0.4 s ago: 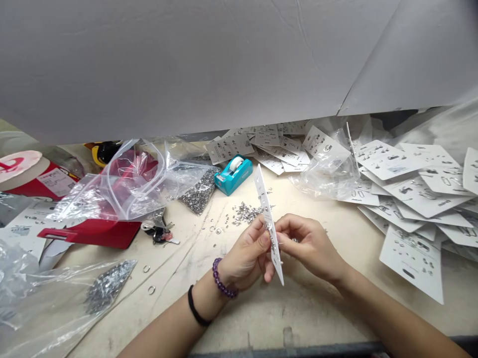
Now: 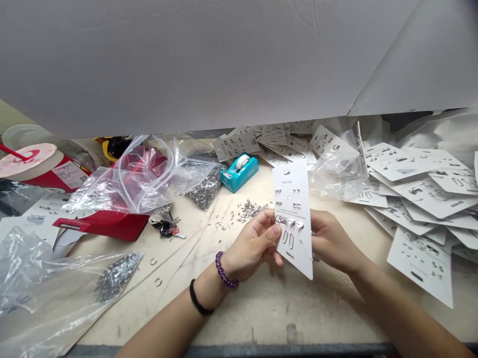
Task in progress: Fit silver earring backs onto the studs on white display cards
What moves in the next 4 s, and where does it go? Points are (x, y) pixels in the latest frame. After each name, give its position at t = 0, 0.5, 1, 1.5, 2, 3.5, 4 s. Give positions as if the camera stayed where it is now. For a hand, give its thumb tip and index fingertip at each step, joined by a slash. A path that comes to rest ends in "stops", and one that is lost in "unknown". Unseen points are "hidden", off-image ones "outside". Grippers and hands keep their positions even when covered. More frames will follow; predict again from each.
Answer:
white earring display card: (293, 219) (277, 204) (265, 199) (261, 199) (269, 204) (270, 206) (265, 208)
small earring back: hidden hidden hidden (324, 179) (273, 221) (275, 223) (273, 225)
left hand: (282, 228)/(286, 220) (278, 224)/(278, 217) (274, 226)/(272, 216) (273, 227)/(270, 214) (275, 229)/(275, 222) stops
right hand: (285, 230)/(280, 233) (333, 178)/(326, 179) (326, 172)/(323, 177) (324, 185)/(317, 186) (285, 226)/(273, 226) (284, 228)/(276, 227) (285, 229)/(277, 229)

